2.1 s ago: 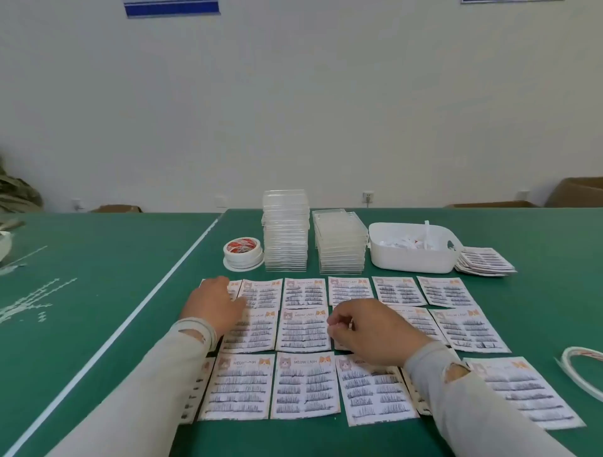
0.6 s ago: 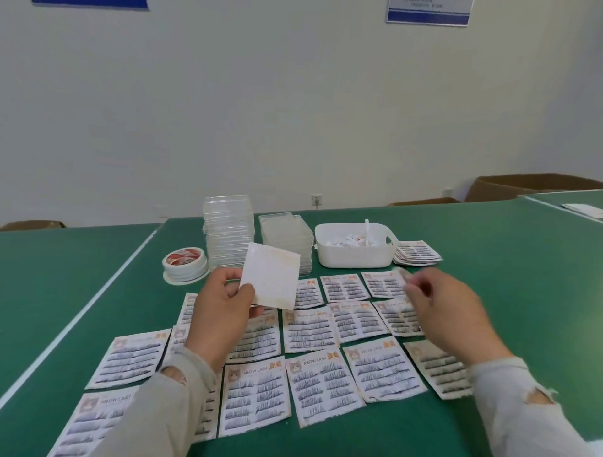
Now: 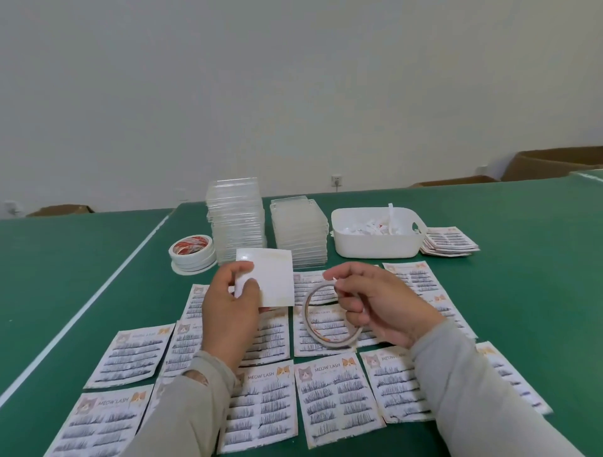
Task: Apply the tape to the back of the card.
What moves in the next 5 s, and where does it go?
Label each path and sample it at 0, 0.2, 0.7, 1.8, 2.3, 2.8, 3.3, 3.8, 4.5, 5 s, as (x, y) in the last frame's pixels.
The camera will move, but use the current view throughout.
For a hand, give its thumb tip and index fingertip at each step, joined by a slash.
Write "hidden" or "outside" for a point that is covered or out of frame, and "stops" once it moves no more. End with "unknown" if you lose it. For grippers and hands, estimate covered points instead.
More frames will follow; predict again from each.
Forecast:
white-backed eyelash card: (267, 277) (286, 277) (298, 298) (299, 301) (294, 297) (296, 300) (298, 312) (303, 315) (303, 319) (302, 321)
thin double-sided tape roll: (333, 315) (335, 322) (322, 338) (311, 331) (325, 335) (327, 345) (326, 336) (332, 334) (334, 335) (337, 334)
left hand: (251, 281)/(254, 263) (271, 275)/(276, 260) (288, 295)/(295, 283) (290, 284)/(296, 285) (283, 279)/(291, 284) (286, 294)/(277, 255) (290, 295)/(291, 262) (292, 300)/(296, 264) (289, 289)/(298, 266) (289, 287)/(302, 272)
right hand: (336, 287)/(324, 280) (336, 292)/(328, 281) (320, 304)/(312, 305) (307, 300)/(307, 293) (312, 297)/(311, 307) (308, 302)/(310, 308) (303, 293)/(306, 304) (303, 291)/(310, 307) (306, 292)/(314, 309) (305, 290)/(321, 308)

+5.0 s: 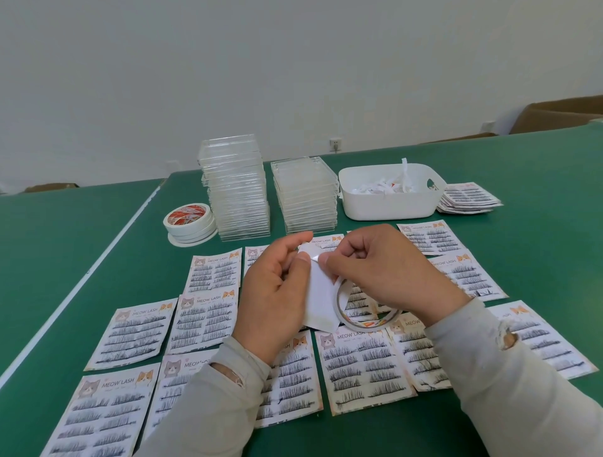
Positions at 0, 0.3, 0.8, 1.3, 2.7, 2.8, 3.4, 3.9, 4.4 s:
white-backed eyelash card: (319, 287) (321, 287) (318, 289) (311, 274) (315, 277) (317, 277) (315, 278) (300, 269) (307, 270)
thin double-sided tape roll: (367, 301) (367, 302) (366, 299) (370, 296) (359, 289) (355, 282) (355, 277) (357, 301) (363, 296)
left hand: (301, 251)/(316, 233) (302, 253)/(316, 235) (299, 245)/(313, 244) (288, 236)/(307, 240) (312, 259)/(308, 232) (315, 264)/(313, 237) (317, 256)/(317, 255) (320, 258)/(318, 263) (306, 247)/(309, 252)
right hand: (320, 254)/(339, 273) (322, 254)/(342, 274) (316, 257)/(337, 272) (327, 247)/(339, 265) (329, 257)/(335, 259) (325, 261)/(331, 262) (318, 263)/(329, 267) (318, 258)/(326, 273) (334, 254)/(337, 258)

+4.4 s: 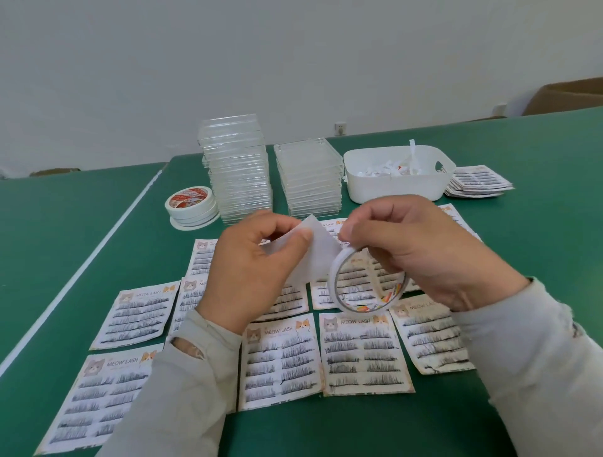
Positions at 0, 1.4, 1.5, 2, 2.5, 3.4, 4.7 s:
white-backed eyelash card: (309, 253) (302, 218) (306, 213) (324, 220) (317, 222) (333, 220) (338, 219)
thin double-sided tape roll: (367, 279) (366, 275) (360, 283) (364, 279) (378, 283) (378, 296) (378, 295)
left hand: (309, 229)/(312, 234) (294, 233)/(308, 216) (306, 235)/(317, 217) (321, 240)/(326, 247) (310, 231)/(322, 236) (332, 254)/(325, 214) (336, 257)/(330, 215)
right hand: (337, 236)/(341, 240) (356, 220)/(338, 233) (350, 228)/(331, 244) (337, 241)/(331, 254) (345, 246)/(344, 252) (338, 249)/(342, 260) (335, 247)/(342, 262)

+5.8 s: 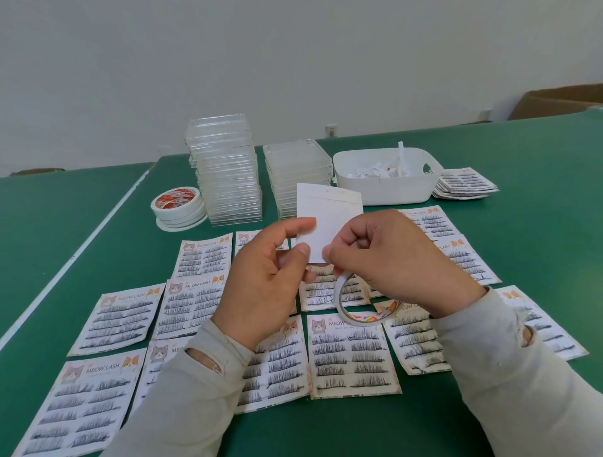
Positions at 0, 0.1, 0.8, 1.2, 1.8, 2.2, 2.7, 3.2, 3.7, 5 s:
white-backed eyelash card: (327, 221) (328, 220) (319, 218) (294, 203) (305, 210) (299, 209) (297, 193) (283, 203) (286, 196) (256, 200)
thin double-sided tape roll: (367, 295) (369, 294) (367, 293) (374, 279) (379, 277) (364, 278) (351, 277) (345, 282) (346, 309) (342, 263)
left hand: (305, 246)/(316, 221) (304, 244)/(315, 220) (315, 252)/(333, 233) (294, 236)/(305, 212) (296, 242)/(310, 218) (304, 235)/(300, 217) (295, 225)/(289, 200) (309, 236)/(309, 219) (301, 238)/(305, 222) (264, 227)/(275, 197)
right hand: (323, 249)/(336, 262) (320, 250)/(334, 260) (325, 255)/(331, 264) (325, 240)/(338, 250) (330, 232)/(353, 246) (319, 237)/(340, 247) (322, 233)/(326, 236) (318, 242)/(318, 251) (320, 250)/(326, 260) (336, 276)/(324, 233)

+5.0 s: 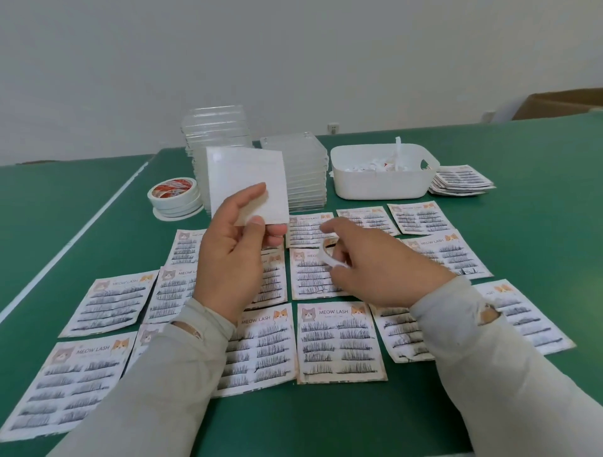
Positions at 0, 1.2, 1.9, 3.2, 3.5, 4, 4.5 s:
white-backed eyelash card: (248, 187) (306, 200) (313, 235) (323, 241) stops
thin double-sided tape roll: (334, 253) (347, 264) (342, 279) stops
left hand: (256, 214)/(266, 184) (283, 203)/(287, 205) (285, 218)/(288, 218) (291, 219)/(290, 214) (289, 220)/(286, 215) stops
right hand: (328, 267)/(317, 224) (332, 208)/(318, 215) (317, 217)/(314, 215) (317, 227)/(309, 217) stops

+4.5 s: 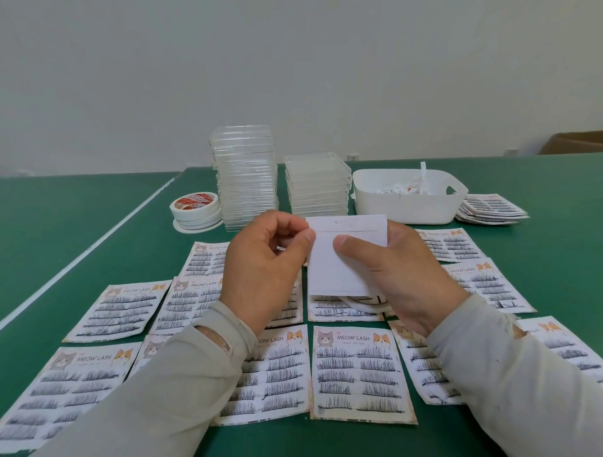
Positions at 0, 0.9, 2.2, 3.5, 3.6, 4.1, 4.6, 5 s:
left hand: (307, 231)/(307, 228) (295, 218)/(303, 223) (305, 227)/(307, 227) (319, 236)/(309, 232) (319, 236)/(311, 231) (319, 234)/(321, 220) (317, 235)/(309, 233) (315, 233)/(317, 221)
right hand: (338, 239)/(332, 229) (342, 232)/(351, 222) (340, 239)/(342, 228) (343, 237)/(337, 225) (343, 237)/(338, 228) (344, 234)/(337, 225) (344, 236)/(341, 229) (344, 235)/(336, 225)

